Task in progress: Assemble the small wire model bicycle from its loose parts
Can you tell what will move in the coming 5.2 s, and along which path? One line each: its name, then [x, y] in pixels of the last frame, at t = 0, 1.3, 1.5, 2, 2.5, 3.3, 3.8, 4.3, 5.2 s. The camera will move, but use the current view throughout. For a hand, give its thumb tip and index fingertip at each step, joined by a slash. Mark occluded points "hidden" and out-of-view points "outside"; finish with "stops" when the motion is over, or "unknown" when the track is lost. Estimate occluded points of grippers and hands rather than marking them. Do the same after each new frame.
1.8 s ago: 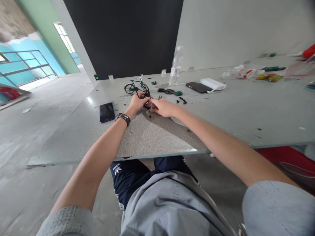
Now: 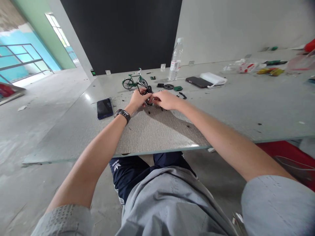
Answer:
left hand: [150, 95]/[148, 96] [151, 94]/[150, 95] [151, 94]/[150, 95] [152, 94]/[150, 95] [152, 95]/[150, 95] [154, 94]/[151, 94] [153, 94]/[151, 94] [154, 92]/[149, 92] [147, 84]/[144, 88]
right hand: [153, 102]/[149, 104] [149, 108]/[151, 105] [148, 109]/[150, 105] [148, 110]/[151, 105] [148, 112]/[153, 106] [150, 112]/[154, 107] [153, 110]/[154, 106] [151, 99]/[155, 98] [148, 116]/[149, 110]

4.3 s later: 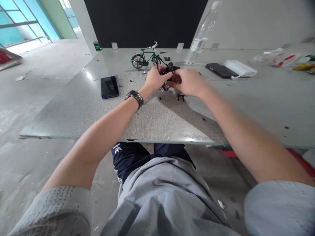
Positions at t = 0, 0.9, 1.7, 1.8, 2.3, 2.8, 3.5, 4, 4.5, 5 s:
partly assembled model bicycle frame with wheel: [167, 73] [157, 71] [161, 75] [164, 78] [167, 84] [165, 80] [164, 77] [160, 71] [160, 69] [158, 74]
left hand: [169, 74]/[164, 74] [163, 63]/[158, 68] [170, 68]/[161, 73] [174, 72]/[164, 77] [176, 87]/[171, 84] [173, 77]/[164, 78] [173, 70]/[163, 74] [165, 64]/[159, 67] [169, 68]/[161, 71] [164, 66]/[159, 68]
right hand: [164, 83]/[168, 82] [158, 103]/[160, 96] [169, 92]/[170, 91] [172, 91]/[172, 89] [178, 85]/[174, 86] [177, 86]/[175, 87] [174, 91]/[174, 92] [172, 70]/[169, 72] [161, 81]/[162, 83] [176, 84]/[176, 85]

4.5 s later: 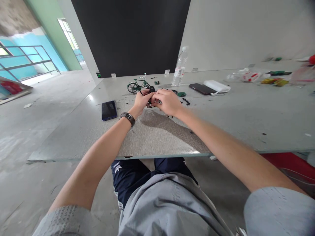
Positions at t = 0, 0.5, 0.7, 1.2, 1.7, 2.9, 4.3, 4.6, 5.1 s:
partly assembled model bicycle frame with wheel: [150, 94] [149, 97] [149, 97] [148, 97] [148, 97] [143, 93] [132, 87] [136, 87] [141, 96]
left hand: [157, 93]/[151, 95] [152, 91]/[148, 93] [153, 91]/[149, 93] [152, 91]/[148, 92] [152, 91]/[147, 92] [146, 87]/[142, 90] [135, 81]/[130, 84] [140, 82]/[136, 84] [145, 90]/[140, 92]
right hand: [151, 102]/[152, 104] [165, 103]/[165, 104] [163, 113]/[164, 112] [169, 100]/[169, 100] [170, 107]/[173, 105] unknown

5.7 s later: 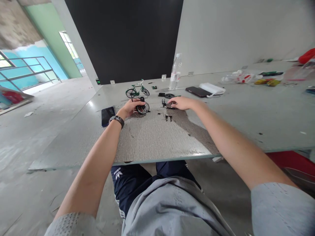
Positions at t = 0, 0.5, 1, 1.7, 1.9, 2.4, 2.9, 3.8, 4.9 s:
small green plastic bicycle part: hidden hidden hidden hidden [177, 98] [171, 102] [168, 102] [164, 102] [164, 102]
right hand: [170, 106]/[166, 104] [168, 106]/[165, 105] [168, 107]/[165, 105] [173, 105]/[168, 103] [172, 102]/[172, 97] [169, 103]/[168, 98] [168, 104]/[166, 98] [165, 105]/[163, 99] [165, 105]/[163, 99]

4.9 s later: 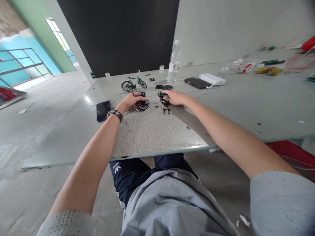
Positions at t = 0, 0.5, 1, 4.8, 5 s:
partly assembled model bicycle frame with wheel: [141, 102] [153, 104] [151, 104] [157, 106] [156, 104]
left hand: [147, 99]/[144, 99] [158, 102]/[155, 105] [157, 102]/[153, 104] [163, 104]/[159, 106] [162, 102]/[158, 103]
right hand: [163, 98]/[161, 92] [160, 100]/[156, 95] [159, 100]/[155, 96] unknown

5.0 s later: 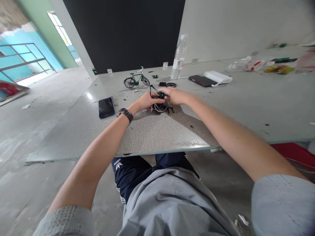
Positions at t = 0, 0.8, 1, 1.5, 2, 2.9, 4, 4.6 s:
partly assembled model bicycle frame with wheel: [159, 102] [124, 81] [126, 82] [148, 93] [145, 89] [132, 85] stops
left hand: [165, 100]/[161, 101] [126, 74]/[126, 79] [128, 77]/[127, 81] [153, 88]/[149, 91] [149, 84]/[146, 87] [135, 80]/[134, 83] stops
right hand: [161, 98]/[157, 93] [170, 89]/[167, 90] [168, 90]/[165, 91] [152, 104]/[148, 88] [159, 90]/[154, 83] [161, 104]/[163, 102] [167, 109]/[168, 104] [160, 110]/[161, 110]

